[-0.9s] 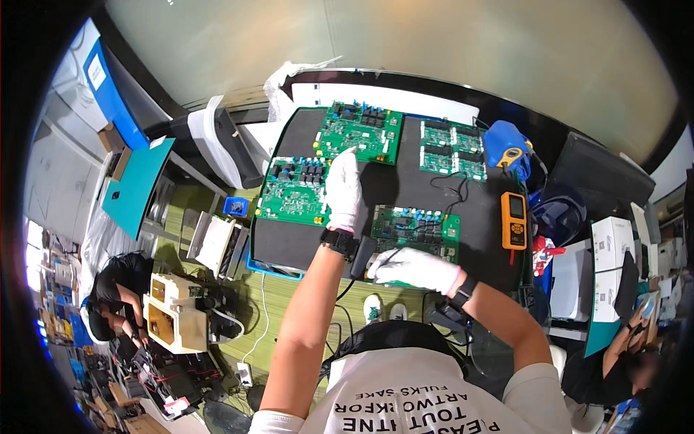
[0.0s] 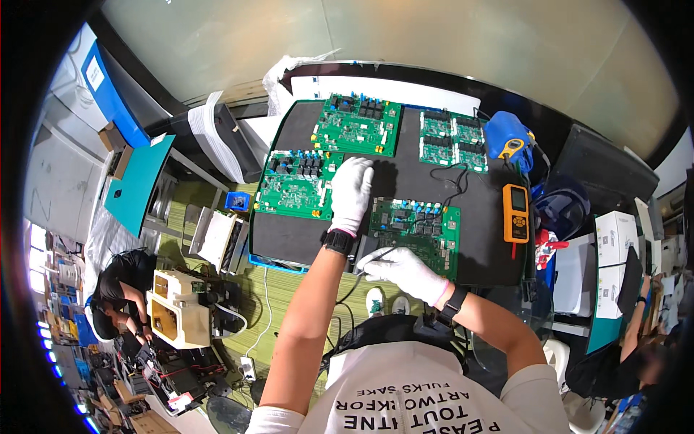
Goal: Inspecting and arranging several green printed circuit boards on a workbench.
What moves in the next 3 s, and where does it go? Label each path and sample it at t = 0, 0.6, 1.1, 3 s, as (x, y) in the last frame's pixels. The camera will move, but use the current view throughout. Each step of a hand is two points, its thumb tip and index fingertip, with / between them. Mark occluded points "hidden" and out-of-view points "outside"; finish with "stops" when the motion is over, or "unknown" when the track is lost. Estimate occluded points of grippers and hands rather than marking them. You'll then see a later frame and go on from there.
thin dark pen-like tool: (380, 256) (390, 182) stops
left hand: (372, 173)/(370, 165) (371, 209)/(369, 196) (372, 209)/(369, 197) unknown
right hand: (368, 266)/(359, 265) (383, 191)/(385, 193) stops

